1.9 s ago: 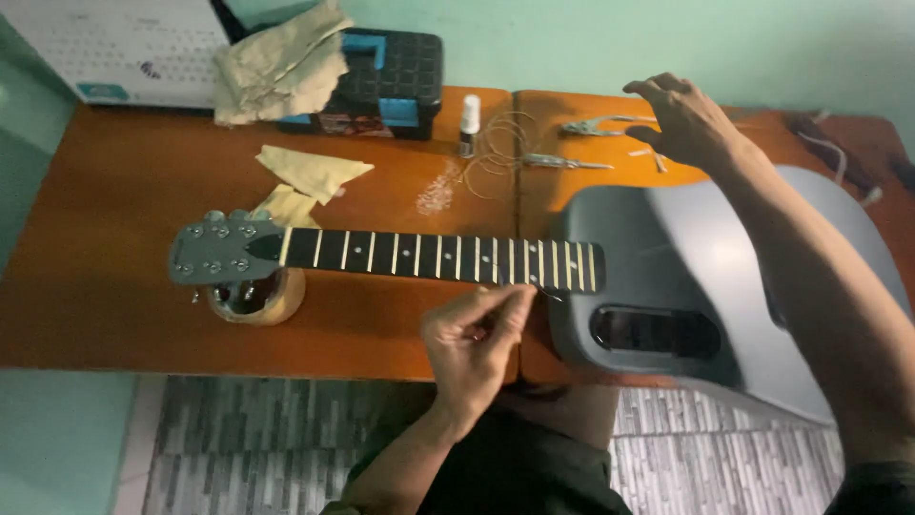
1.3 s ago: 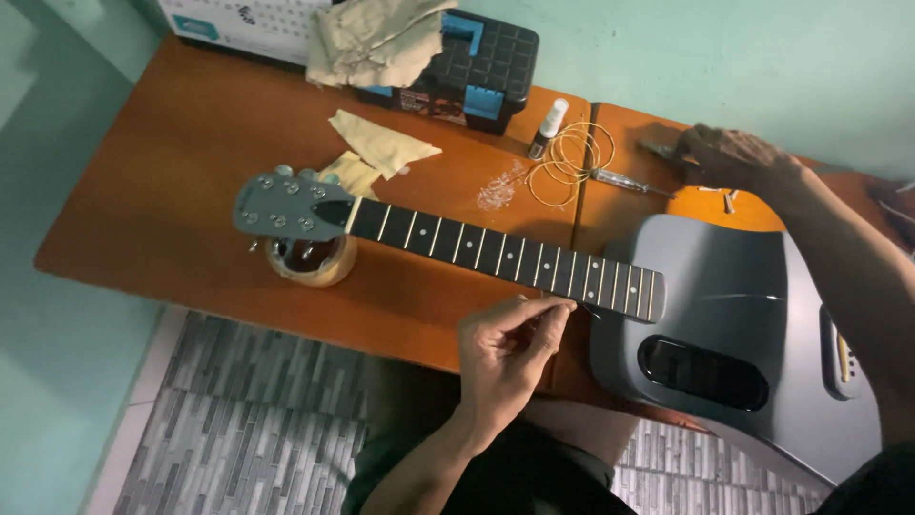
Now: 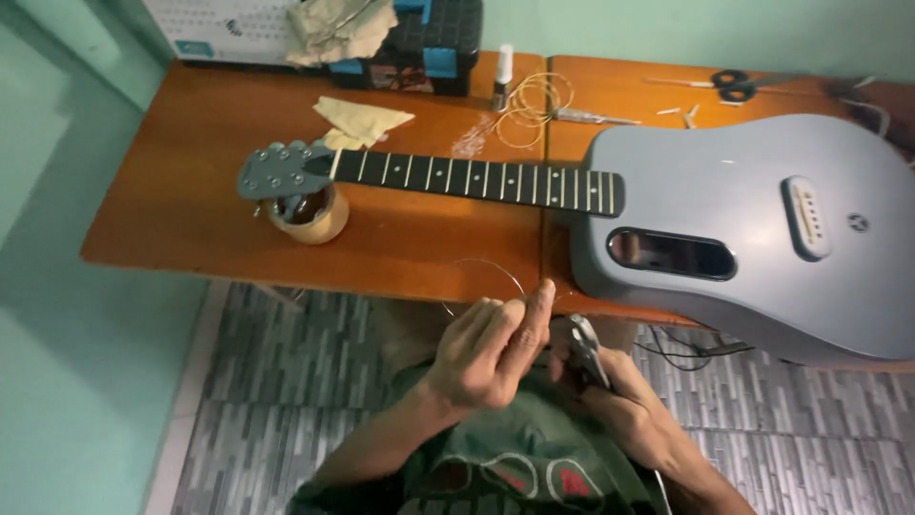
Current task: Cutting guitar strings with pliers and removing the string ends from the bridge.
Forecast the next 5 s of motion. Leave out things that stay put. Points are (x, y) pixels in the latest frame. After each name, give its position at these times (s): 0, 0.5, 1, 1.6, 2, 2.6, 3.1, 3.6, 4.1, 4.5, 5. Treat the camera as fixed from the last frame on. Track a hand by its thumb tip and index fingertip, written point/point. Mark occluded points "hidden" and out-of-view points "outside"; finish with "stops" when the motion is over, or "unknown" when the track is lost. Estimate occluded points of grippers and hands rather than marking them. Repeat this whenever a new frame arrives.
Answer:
metal pliers: (589, 352) (574, 330) (581, 317) (592, 313) (612, 319) (627, 329) (633, 329) (625, 327) (621, 328) (616, 327) (609, 328)
thin looped guitar string: (486, 290) (496, 290) (517, 285) (534, 285) (546, 292) (557, 309) (563, 312) (558, 299) (555, 300) (545, 305) (539, 302)
left hand: (540, 307)/(542, 287) (548, 306)/(554, 285) (572, 304)/(580, 288) (588, 308)/(598, 289) (603, 330)/(609, 295) (619, 349)/(618, 312) (622, 353)/(626, 316) (623, 343)/(624, 305) (622, 341)/(621, 308) (613, 330)/(614, 310) (598, 331)/(605, 312)
right hand: (577, 401)/(567, 392) (570, 374)/(563, 361) (571, 336)/(561, 342) (575, 325)/(572, 335) (589, 320)/(586, 320) (617, 311)/(586, 317) (630, 329)/(584, 316) (616, 319)/(592, 331) (606, 318)/(607, 343) (603, 325)/(628, 349) (601, 328)/(622, 349)

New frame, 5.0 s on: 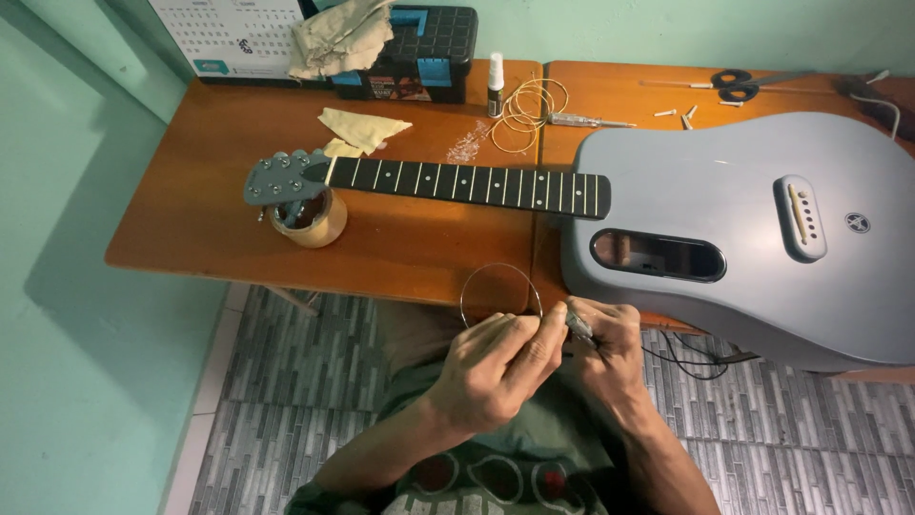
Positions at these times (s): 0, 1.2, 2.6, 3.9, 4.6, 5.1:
right hand: (574, 327)/(592, 347) (558, 323)/(577, 354) (568, 325)/(596, 358) (570, 341)/(595, 357) (576, 358)/(584, 366) (576, 357)/(589, 356)

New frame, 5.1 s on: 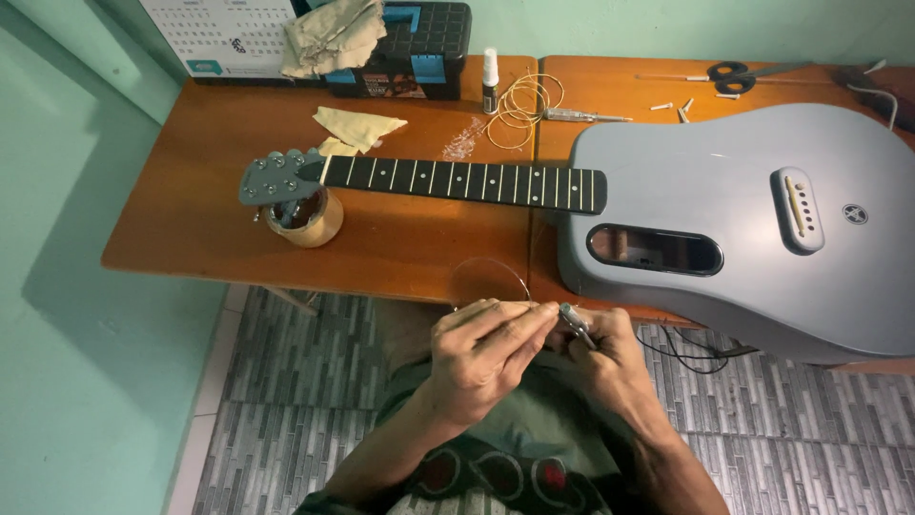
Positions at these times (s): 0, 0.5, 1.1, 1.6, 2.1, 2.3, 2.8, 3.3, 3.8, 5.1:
metal pliers: (578, 326) (570, 323) (564, 332) (570, 336) (576, 336) (578, 334) (579, 335) (582, 337) (584, 342) (588, 345)
thin looped guitar string: (490, 290) (483, 295) (483, 297) (493, 302) (529, 300) (542, 302) (546, 305) (548, 306) (557, 313) (561, 315)
left hand: (553, 314)/(553, 306) (539, 314)/(542, 304) (541, 322)/(537, 307) (541, 340)/(537, 333) (559, 340)/(559, 335) (564, 344)/(562, 337) (564, 345)/(562, 335) (566, 348)/(566, 343) (568, 350)/(570, 346) (569, 358)/(570, 364)
right hand: (574, 354)/(587, 353) (569, 365)/(560, 361) (568, 355)/(547, 331) (570, 348)/(551, 318) (566, 336)/(557, 330) (560, 330)/(556, 331) (564, 330)/(558, 331) (564, 324)/(568, 341) (571, 330)/(570, 352) (565, 332)/(590, 364)

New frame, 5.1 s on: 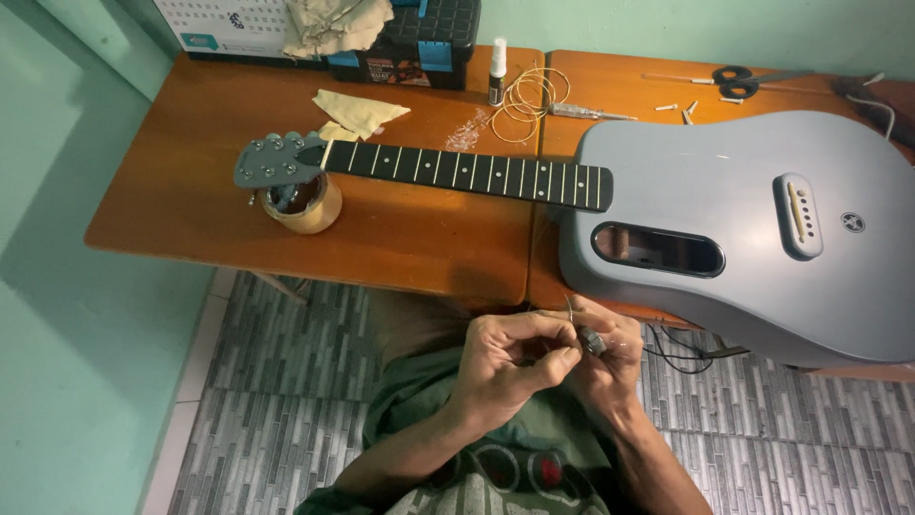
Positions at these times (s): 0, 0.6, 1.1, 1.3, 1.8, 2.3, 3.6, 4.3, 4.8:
thin looped guitar string: (569, 310) (566, 311) (543, 302) (532, 301) (521, 300) (512, 298) (517, 299) (501, 282) (498, 280)
left hand: (575, 354)/(576, 360) (575, 352)/(570, 362) (565, 347)/(564, 357) (556, 356)/(553, 366) (565, 346)/(559, 356) (564, 341)/(563, 339) (538, 346)/(539, 354) (535, 325)/(545, 324) (539, 318)/(543, 319)
right hand: (569, 327)/(593, 360) (570, 330)/(574, 346) (570, 333)/(547, 319) (580, 354)/(569, 350) (607, 360)/(582, 350) (611, 362)/(584, 355) (594, 364)/(589, 363) (622, 358)/(589, 355) (601, 347)/(574, 346)

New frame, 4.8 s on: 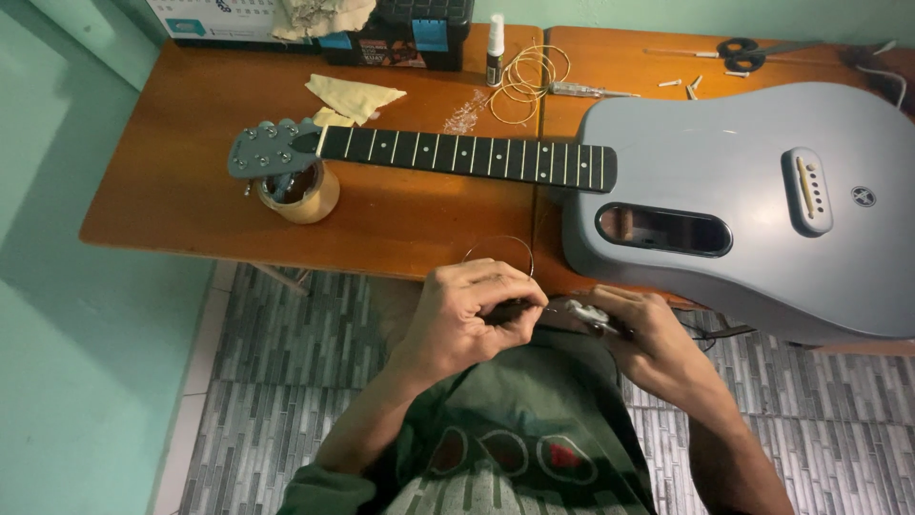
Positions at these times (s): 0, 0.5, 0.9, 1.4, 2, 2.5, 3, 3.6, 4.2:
metal pliers: (599, 319) (596, 309) (579, 321) (575, 324) (582, 324) (579, 323) (577, 330) (576, 330) (589, 327)
thin looped guitar string: (499, 267) (491, 260) (474, 301) (482, 306) (488, 311) (488, 319) (487, 323) (487, 324) (506, 287)
left hand: (541, 305)/(546, 306) (537, 294)/(544, 294) (546, 322)/(545, 314) (548, 325)/(551, 316) (562, 325)/(557, 323) (562, 333)/(559, 329) (557, 336)/(556, 331) (559, 336)/(555, 331) (564, 338)/(565, 310)
right hand: (605, 332)/(577, 332) (606, 342)/(588, 339) (569, 347)/(579, 352) (580, 358)/(574, 351) (582, 348)/(584, 359) (577, 347)/(580, 350) (584, 360)/(579, 358) (582, 357)/(582, 357) (587, 321)/(583, 340)

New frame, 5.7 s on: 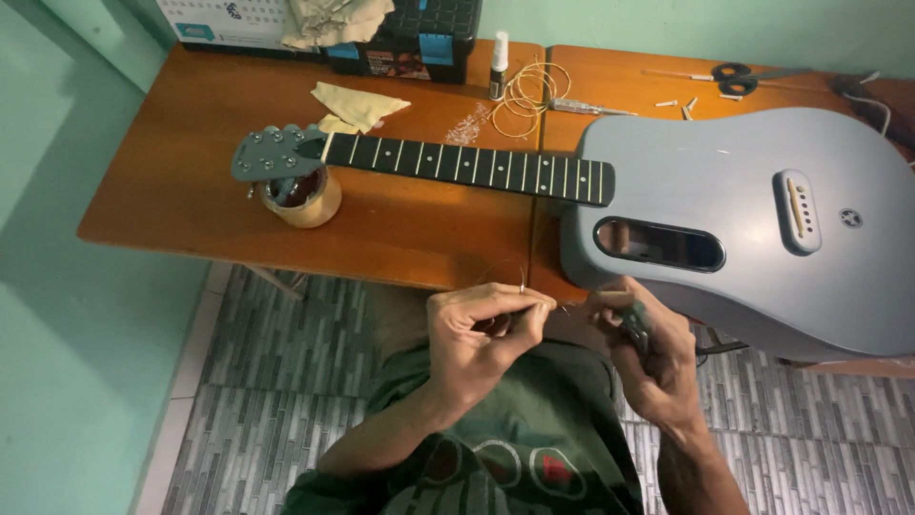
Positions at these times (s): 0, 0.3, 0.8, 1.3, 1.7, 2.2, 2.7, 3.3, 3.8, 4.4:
metal pliers: (636, 328) (617, 328) (608, 317) (589, 304) (588, 303) (590, 308) (587, 307) (588, 313) (592, 327) (592, 321)
thin looped guitar string: (503, 290) (512, 292) (483, 279) (486, 285) (485, 287) (490, 292) (498, 294) (502, 297) (511, 297) (510, 296)
left hand: (545, 305)/(554, 306) (552, 308)/(555, 309) (538, 290)/(537, 298) (547, 306)/(544, 306) (540, 302)/(542, 307) (545, 307)/(547, 313) (549, 309)/(549, 324) (547, 318)/(552, 319) (555, 332)/(555, 333) (566, 327)/(561, 327)
right hand: (620, 344)/(594, 328) (564, 315)/(566, 309) (609, 304)/(588, 281) (631, 290)/(599, 282) (623, 290)/(600, 284) (612, 306)/(591, 283) (625, 291)/(599, 285) (640, 295)/(602, 300) (621, 309)/(599, 313) (625, 303)/(606, 309)

